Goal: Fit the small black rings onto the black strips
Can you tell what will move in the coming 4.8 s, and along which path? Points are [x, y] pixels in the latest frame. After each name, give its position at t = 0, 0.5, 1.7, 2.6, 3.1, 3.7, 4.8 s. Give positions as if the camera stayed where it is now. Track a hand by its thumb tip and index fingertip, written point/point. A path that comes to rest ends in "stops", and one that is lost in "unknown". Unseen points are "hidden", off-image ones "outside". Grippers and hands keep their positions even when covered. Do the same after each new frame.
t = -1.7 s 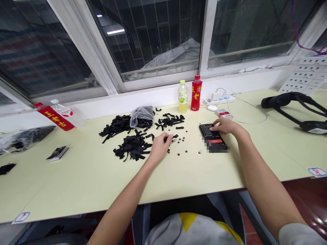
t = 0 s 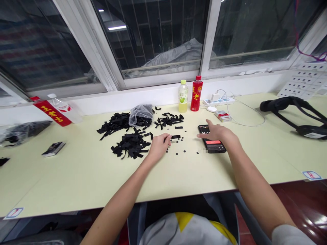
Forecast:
black smartphone: [212, 139] [209, 128] stops
black fabric strip: hidden hidden hidden [158, 129] [165, 128] [168, 136] [176, 135]
left hand: [171, 136]/[170, 144] [170, 134]/[170, 136] [155, 130]/[155, 131] [159, 127]/[158, 127] [167, 126]/[167, 127] [174, 132]/[170, 136] [172, 137]/[173, 139]
right hand: [195, 138]/[206, 122] [201, 127]/[205, 114] [179, 129]/[178, 132] [179, 130]/[179, 134] [176, 133]/[177, 135] [170, 134]/[174, 138] [174, 136]/[173, 139]

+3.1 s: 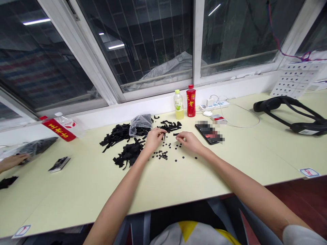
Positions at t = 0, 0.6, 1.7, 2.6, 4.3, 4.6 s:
black fabric strip: [164, 136] [168, 143] [175, 142] [175, 144] [183, 134] [177, 145]
left hand: [166, 134]/[166, 134] [173, 139]/[169, 143] [172, 144]/[173, 146] [168, 151]/[166, 155] [174, 143]/[169, 145] [172, 137]/[167, 145]
right hand: [175, 139]/[176, 142] [169, 141]/[173, 145] [173, 143]/[172, 146] [175, 144]/[174, 147] [183, 131]/[186, 137] [175, 142]/[178, 147]

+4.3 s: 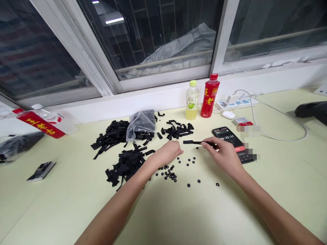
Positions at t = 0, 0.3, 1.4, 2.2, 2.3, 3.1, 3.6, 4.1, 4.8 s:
black fabric strip: [197, 142] [190, 158] [191, 157] [165, 143] [166, 145] [182, 156] [183, 161] [182, 160] [180, 159]
left hand: [183, 150]/[176, 153] [182, 145]/[175, 153] [194, 167]/[186, 167] [168, 143]/[165, 147] [170, 144]/[167, 148] [190, 159]/[184, 164] [191, 165]/[185, 166] [189, 160]/[180, 166] [185, 154]/[185, 162]
right hand: [198, 140]/[201, 146] [187, 156]/[190, 160] [180, 165]/[187, 162] [176, 164]/[170, 164] [175, 162]/[171, 164] [178, 158]/[185, 160] [178, 163]/[182, 159] [178, 164]/[182, 165] [178, 158]/[182, 160]

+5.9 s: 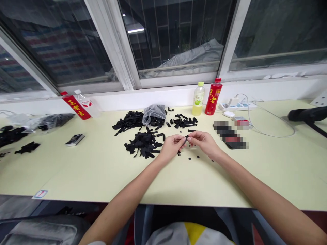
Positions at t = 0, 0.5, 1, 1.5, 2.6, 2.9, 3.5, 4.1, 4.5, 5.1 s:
black fabric strip: [192, 131] [192, 131] [192, 131] [192, 130] [189, 135] [185, 137] [187, 142] [195, 131] [194, 132] [192, 135]
left hand: [190, 138]/[187, 143] [185, 138]/[181, 145] [150, 125]/[150, 125] [174, 128]/[174, 127] [186, 133]/[181, 140] [185, 138]/[183, 141] [181, 132]/[178, 137] [171, 144]/[165, 143] [169, 148]/[166, 146] [170, 134]/[166, 137]
right hand: [183, 140]/[187, 140] [184, 138]/[187, 142] [199, 133]/[194, 133] [195, 130]/[192, 133] [187, 132]/[192, 135] [181, 139]/[183, 142] [179, 140]/[188, 146] [188, 131]/[192, 132] [188, 132]/[192, 132] [187, 134]/[191, 134]

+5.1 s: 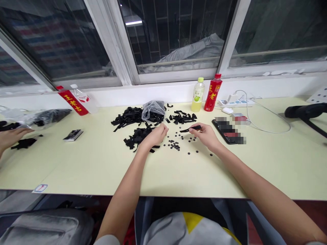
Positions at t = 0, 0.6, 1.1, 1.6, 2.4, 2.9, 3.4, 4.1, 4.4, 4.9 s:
black fabric strip: [191, 129] [187, 134] [186, 135] [187, 134] [190, 131] [184, 131] [177, 127] [179, 132] [182, 134] [183, 133]
small black ring: hidden hidden hidden hidden hidden hidden [176, 142] [182, 137] [183, 133] hidden
left hand: [169, 130]/[165, 133] [188, 130]/[184, 136] [191, 128]/[186, 139] [192, 133]/[186, 141] [193, 135]/[185, 141] [187, 130]/[185, 135] [181, 128]/[179, 131] [182, 133]/[178, 138] [187, 135]/[181, 140] [188, 134]/[184, 140]
right hand: [186, 130]/[189, 130] [181, 135]/[186, 135] [182, 135]/[186, 135] [182, 132]/[187, 135] [184, 128]/[190, 133] [184, 135]/[187, 137] [179, 144]/[176, 146] [180, 139]/[184, 141] [179, 131]/[184, 134] [179, 130]/[185, 133]

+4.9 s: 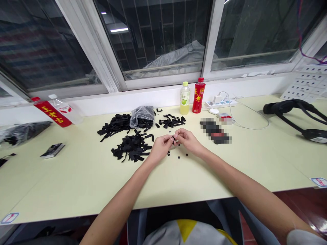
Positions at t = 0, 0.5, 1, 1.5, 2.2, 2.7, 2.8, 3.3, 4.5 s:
black fabric strip: hidden hidden hidden hidden hidden hidden hidden [167, 127] [177, 138]
left hand: [178, 138]/[175, 144] [178, 136]/[175, 143] [176, 136]/[177, 142] [175, 136]/[174, 141] [149, 138]/[150, 140] [165, 128]/[161, 131] [168, 127]/[163, 129] [171, 123]/[166, 127] [174, 138]/[172, 141]
right hand: [168, 135]/[175, 137] [169, 136]/[172, 140] [170, 136]/[170, 138] [169, 136]/[172, 136] [176, 129]/[178, 132] [176, 129]/[178, 132] [176, 129]/[178, 133] [171, 134]/[173, 127] [172, 139]/[173, 141]

